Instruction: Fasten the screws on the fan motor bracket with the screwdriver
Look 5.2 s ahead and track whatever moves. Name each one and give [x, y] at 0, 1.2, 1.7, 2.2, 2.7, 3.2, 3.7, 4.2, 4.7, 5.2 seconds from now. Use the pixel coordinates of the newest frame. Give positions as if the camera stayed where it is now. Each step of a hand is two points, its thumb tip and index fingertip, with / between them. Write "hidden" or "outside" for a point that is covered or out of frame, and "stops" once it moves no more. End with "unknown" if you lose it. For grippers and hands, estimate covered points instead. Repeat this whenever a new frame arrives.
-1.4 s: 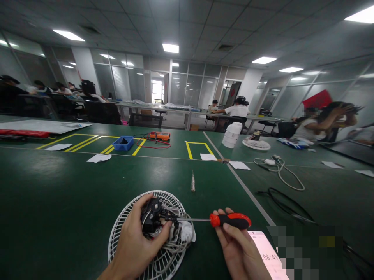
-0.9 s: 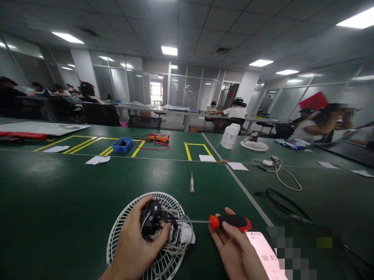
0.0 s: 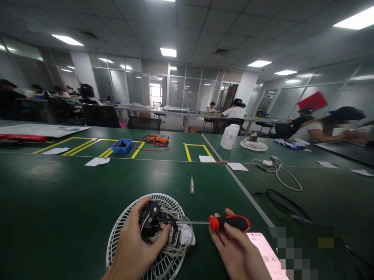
right hand: [227, 217]/[227, 209] [226, 216]/[229, 214] [228, 217]/[231, 212] [225, 218]/[228, 212] [226, 217]/[235, 209] [225, 218]/[228, 211] [225, 219]/[226, 211] [225, 219]/[227, 209] [223, 220]/[226, 211] [227, 215]/[230, 208]

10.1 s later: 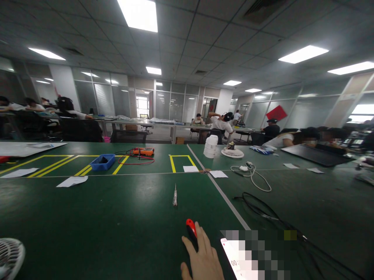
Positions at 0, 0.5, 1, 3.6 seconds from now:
white fan grille with motor assembly: [6, 261] [6, 261] [6, 261] [92, 238]
right hand: [185, 264]/[182, 237] [182, 264]/[181, 239] [182, 261]/[182, 236] [175, 267]/[168, 233]

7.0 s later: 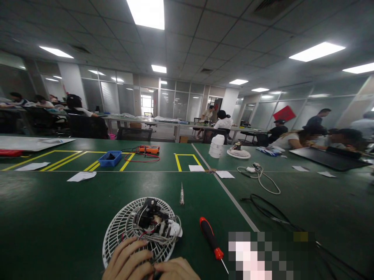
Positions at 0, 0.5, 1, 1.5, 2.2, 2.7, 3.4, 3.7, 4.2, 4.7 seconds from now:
red and black screwdriver: [214, 246] [214, 246] [214, 246] [209, 241] [196, 265] [197, 264] [193, 266] [196, 259] [196, 243] [197, 243]

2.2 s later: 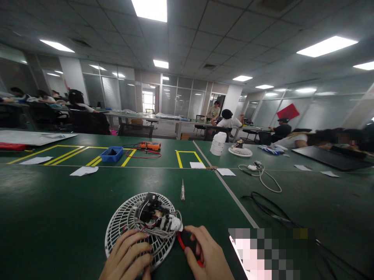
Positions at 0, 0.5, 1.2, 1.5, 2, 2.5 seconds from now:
red and black screwdriver: [196, 258] [197, 258] [193, 260] [196, 253] [197, 238] [198, 237]
left hand: [144, 255]/[152, 260] [148, 253]/[154, 258] [146, 254]/[154, 253] [149, 254]/[155, 254] [147, 254]/[153, 253] [145, 253]/[151, 251]
right hand: [190, 249]/[181, 231] [193, 254]/[185, 227] [192, 251]/[192, 222] [199, 232]/[203, 214] [207, 227]/[211, 226] [209, 227]/[213, 225]

